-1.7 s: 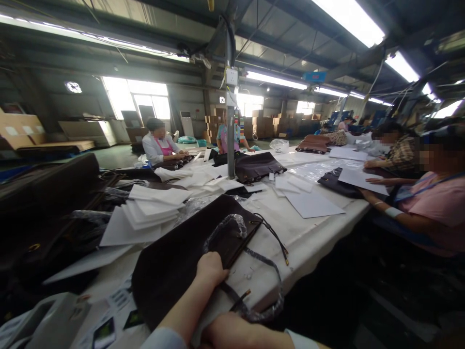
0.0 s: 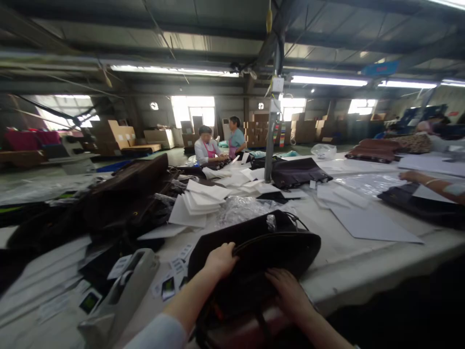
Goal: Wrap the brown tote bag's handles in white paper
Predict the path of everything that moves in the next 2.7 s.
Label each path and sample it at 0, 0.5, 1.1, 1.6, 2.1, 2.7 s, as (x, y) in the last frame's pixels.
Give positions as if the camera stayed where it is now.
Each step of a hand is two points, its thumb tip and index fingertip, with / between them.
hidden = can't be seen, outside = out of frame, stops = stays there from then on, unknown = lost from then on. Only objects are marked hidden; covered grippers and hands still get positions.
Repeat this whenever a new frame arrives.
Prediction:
dark brown tote bag: (254, 264) (258, 253) (246, 260) (244, 263) (259, 261) (244, 264)
right hand: (285, 302)/(265, 277) (278, 296)/(262, 281) (287, 306)/(266, 278) (280, 264)/(279, 259) (285, 259)/(286, 258) (259, 271)/(260, 273)

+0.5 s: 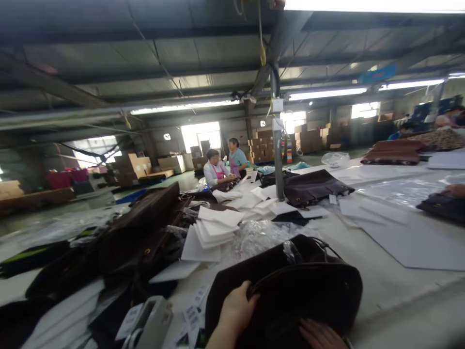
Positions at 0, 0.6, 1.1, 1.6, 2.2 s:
dark brown tote bag: (285, 291) (272, 302) (270, 305) (287, 303) (270, 308)
right hand: outside/(295, 330) outside/(300, 328) (315, 306)/(312, 297) (320, 297)/(319, 295) (290, 317)/(291, 319)

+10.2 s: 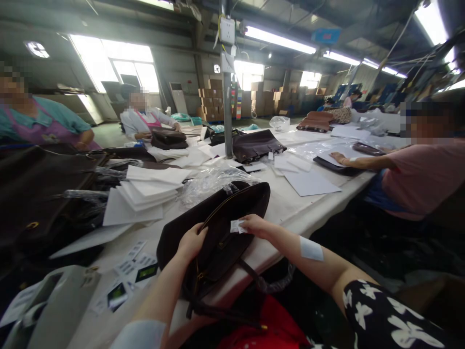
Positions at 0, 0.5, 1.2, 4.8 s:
small white packet: (237, 226) (285, 202) (275, 209) hidden
left hand: (206, 227)/(206, 225) (206, 226)/(205, 224) (206, 227)/(205, 225) (219, 230)/(220, 224)
right hand: (239, 227)/(235, 223) (286, 202)/(285, 197) (278, 209)/(276, 205) unknown

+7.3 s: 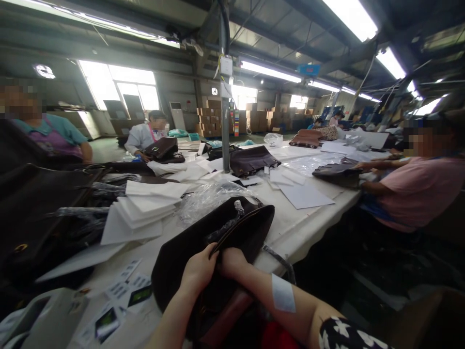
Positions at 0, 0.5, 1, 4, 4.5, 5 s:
right hand: (217, 262)/(220, 262) (236, 248)/(235, 247) (253, 237)/(252, 234) (232, 219)/(228, 220) unknown

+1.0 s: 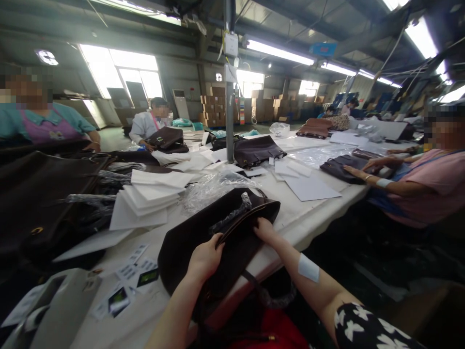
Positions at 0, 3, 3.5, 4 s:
right hand: (256, 228)/(254, 225) (235, 210)/(231, 211) unknown

